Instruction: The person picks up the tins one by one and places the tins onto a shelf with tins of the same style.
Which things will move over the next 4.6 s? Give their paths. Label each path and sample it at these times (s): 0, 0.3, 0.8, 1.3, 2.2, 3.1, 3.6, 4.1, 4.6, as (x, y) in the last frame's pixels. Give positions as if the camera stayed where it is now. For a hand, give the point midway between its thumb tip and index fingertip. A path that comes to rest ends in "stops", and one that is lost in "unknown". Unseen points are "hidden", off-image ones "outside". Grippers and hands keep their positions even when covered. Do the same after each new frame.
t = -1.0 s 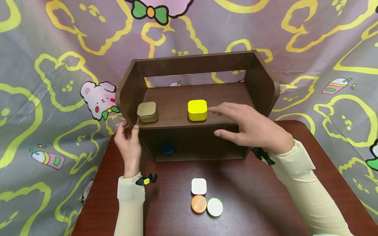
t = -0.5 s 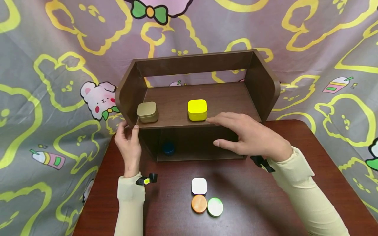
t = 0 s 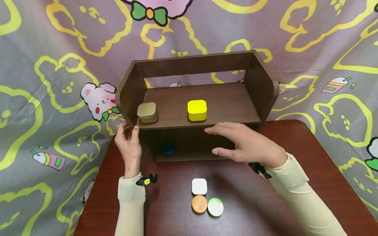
right hand: (209, 143) (209, 147) (207, 152) (206, 157) (204, 162) (202, 168) (203, 171) (202, 174) (201, 177)

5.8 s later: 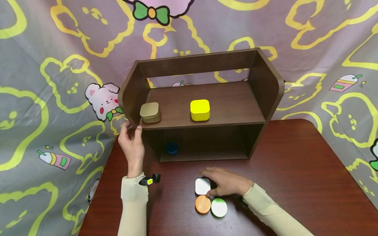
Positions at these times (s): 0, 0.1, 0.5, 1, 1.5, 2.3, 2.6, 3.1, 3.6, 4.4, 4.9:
silver square tin: (203, 187) (203, 187) (203, 187) (203, 186) (205, 184) (204, 184) (205, 184) (205, 184) (206, 182) (211, 178) (212, 176)
right hand: (202, 186) (203, 186) (202, 187) (202, 186) (205, 184) (205, 184) (205, 183) (204, 184) (205, 183) (210, 179) (211, 177)

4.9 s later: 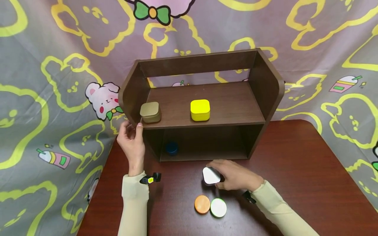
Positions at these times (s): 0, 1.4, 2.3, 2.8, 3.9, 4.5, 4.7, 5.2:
silver square tin: (212, 176) (216, 168) (221, 164) (224, 161) (227, 153) (232, 148) (233, 145) (237, 136)
right hand: (211, 177) (215, 170) (221, 165) (223, 162) (227, 155) (232, 149) (233, 146) (237, 137)

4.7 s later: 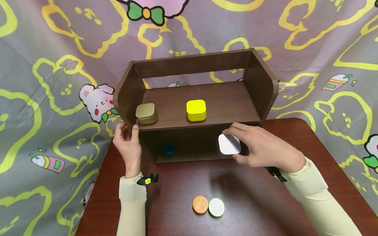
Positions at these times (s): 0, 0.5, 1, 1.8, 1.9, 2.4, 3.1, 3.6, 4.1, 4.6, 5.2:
silver square tin: (229, 145) (233, 136) (235, 128) (236, 119) (236, 119) (235, 115) (234, 111) stops
right hand: (230, 146) (233, 136) (236, 128) (237, 120) (237, 119) (236, 115) (234, 109) (233, 106) (233, 105) (237, 108) (241, 116)

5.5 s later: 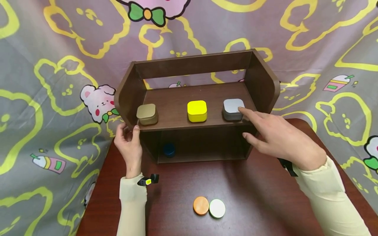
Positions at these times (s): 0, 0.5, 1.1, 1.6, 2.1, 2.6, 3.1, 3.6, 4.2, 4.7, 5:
right hand: (243, 122) (241, 134) (235, 145) (230, 153) (227, 160) (225, 165) (222, 170) (221, 175) (222, 180) (222, 184) (221, 187)

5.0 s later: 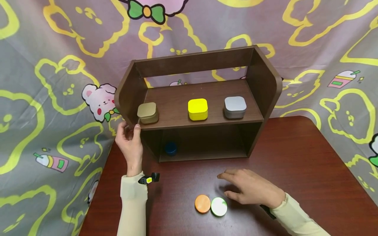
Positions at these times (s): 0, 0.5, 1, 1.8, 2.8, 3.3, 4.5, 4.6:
green round tin: (219, 206) (219, 206) (219, 206) (219, 206) (219, 206) (221, 204) (221, 190) (220, 190)
right hand: (222, 186) (222, 191) (220, 197) (217, 207) (219, 212) (220, 208) (221, 195) (220, 194)

